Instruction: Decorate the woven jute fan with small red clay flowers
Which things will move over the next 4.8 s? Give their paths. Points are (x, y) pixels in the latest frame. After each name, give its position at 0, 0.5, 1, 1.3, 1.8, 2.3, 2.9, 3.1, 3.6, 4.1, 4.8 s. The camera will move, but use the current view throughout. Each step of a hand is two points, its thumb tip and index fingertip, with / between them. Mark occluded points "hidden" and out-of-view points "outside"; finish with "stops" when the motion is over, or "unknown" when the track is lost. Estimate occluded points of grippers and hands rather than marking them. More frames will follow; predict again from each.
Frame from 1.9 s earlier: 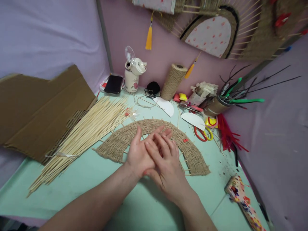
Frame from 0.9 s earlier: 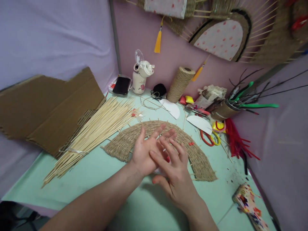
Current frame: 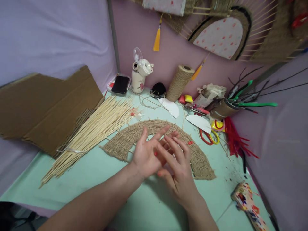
small red clay petal: (155, 153) (157, 157) (206, 142) (197, 142) (193, 141) stops
left hand: (146, 124)/(168, 125) (150, 126)/(172, 128) (151, 124)/(169, 126) (150, 125)/(168, 126) (151, 125)/(167, 126) (151, 125)/(168, 125) (151, 124)/(167, 125) (151, 124)/(167, 125) (152, 125)/(166, 125) (152, 124)/(167, 125) (171, 158)/(171, 153)
right hand: (159, 170)/(158, 146) (161, 156)/(155, 153) (208, 145)/(204, 142) (200, 140)/(196, 141) (197, 140)/(194, 142) (196, 141)/(192, 143) (196, 143)/(193, 144) (196, 145)/(193, 143) (196, 146)/(193, 144) (196, 147)/(192, 143) (223, 152)/(220, 144)

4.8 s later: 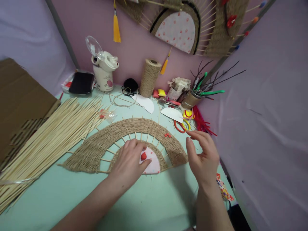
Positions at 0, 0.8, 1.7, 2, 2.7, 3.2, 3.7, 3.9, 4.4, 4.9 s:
red clay lump: (143, 156) (148, 147) (152, 154) (145, 156) hidden hidden (137, 159) stops
small red clay petal: hidden hidden hidden (164, 146) (130, 158) (129, 155) hidden hidden hidden hidden
left hand: (148, 156)/(147, 151) (150, 147)/(147, 141) (151, 152)/(152, 151) (146, 155)/(148, 157) (118, 128)/(138, 126) (113, 127)/(137, 124) (111, 126)/(136, 123) (114, 127)/(138, 124) (118, 129)/(143, 128) (120, 129)/(140, 127)
right hand: (189, 139)/(186, 134) (152, 150)/(148, 145) (155, 156)/(158, 154) (164, 144)/(164, 142) (139, 161)/(128, 157) (133, 170)/(126, 151) (130, 176)/(123, 156) (130, 175)/(125, 152) (133, 177)/(127, 149) (127, 183)/(122, 155)

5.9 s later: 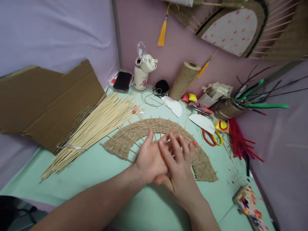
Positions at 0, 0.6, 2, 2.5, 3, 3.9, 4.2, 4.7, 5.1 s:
small red clay petal: (162, 155) hidden (212, 145) (195, 143) stops
left hand: (152, 127)/(176, 129) (149, 124)/(171, 125) (154, 124)/(171, 126) stops
right hand: (154, 180)/(160, 143) (155, 189)/(154, 152) (213, 148)/(210, 146) (196, 143)/(193, 144) (196, 143)/(193, 145) (198, 149)/(194, 144) stops

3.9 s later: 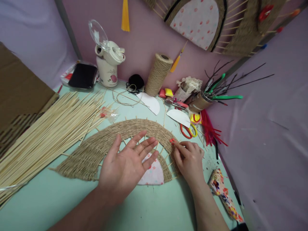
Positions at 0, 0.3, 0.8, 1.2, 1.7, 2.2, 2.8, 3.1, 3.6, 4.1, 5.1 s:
red clay lump: (148, 167) (148, 167) (148, 167) (148, 167) (148, 167) (149, 165) (156, 161) (156, 160) (155, 163) (147, 165) hidden
left hand: (124, 134)/(143, 132) (124, 133)/(143, 131) (125, 134)/(143, 132) (126, 133)/(145, 133) (153, 165)/(152, 162) (151, 165)/(151, 165) (153, 162)/(158, 161) (155, 161)/(159, 159) (156, 163)/(157, 162) (148, 163)/(152, 167) (119, 133)/(142, 132)
right hand: (176, 147)/(172, 143) (174, 148)/(170, 144) (175, 148)/(171, 144) (174, 148)/(171, 143) (190, 147)/(187, 142) (193, 173)/(187, 164) (158, 162)/(155, 158) (161, 161)/(157, 158) (160, 163)/(157, 164) (171, 159)/(170, 153) (120, 209)/(126, 162)

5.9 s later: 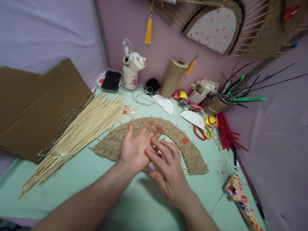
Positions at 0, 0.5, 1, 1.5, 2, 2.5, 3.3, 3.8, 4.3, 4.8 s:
small red clay petal: (145, 152) (153, 156) (171, 148) (170, 149) (171, 154) (163, 140) (162, 140) (160, 138) (163, 139) (156, 146)
left hand: (137, 122)/(156, 123) (145, 125)/(164, 130) (173, 148)/(170, 147) (171, 150)/(169, 147) (172, 156)/(171, 153) (164, 139)/(165, 138) (163, 138)/(163, 137) (161, 135)/(164, 136) (164, 139)/(168, 139) (157, 132)/(167, 131)
right hand: (148, 174)/(145, 150) (158, 156)/(153, 152) (174, 150)/(172, 148) (173, 152)/(171, 150) (174, 155)/(174, 158) (165, 157)/(165, 160) (164, 157)/(160, 159) (167, 155)/(165, 152) (176, 156)/(173, 153) (175, 164)/(170, 147)

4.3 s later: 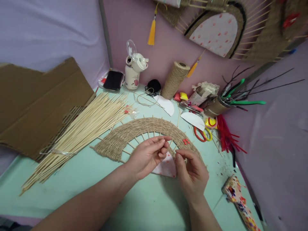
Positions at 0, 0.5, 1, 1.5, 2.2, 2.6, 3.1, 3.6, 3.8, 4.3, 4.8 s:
small red clay petal: (165, 139) (158, 146) (153, 151) hidden hidden (150, 153) hidden hidden hidden (150, 155) (153, 158)
left hand: (166, 140)/(169, 140) (159, 132)/(169, 132) (139, 122)/(163, 123) (140, 124)/(164, 125) (140, 125)/(161, 123) (139, 123)/(159, 120) (142, 125)/(162, 124) (140, 124)/(161, 122) (142, 125)/(163, 123) (144, 126)/(167, 127) (147, 127)/(167, 127)
right hand: (178, 156)/(175, 153) (176, 164)/(173, 148) (153, 181)/(152, 150) (146, 184)/(152, 145) (147, 192)/(146, 153) (150, 189)/(148, 150) (148, 190)/(148, 150) (152, 188)/(149, 152) (150, 188)/(149, 149) (166, 167)/(161, 146) (158, 159)/(153, 156)

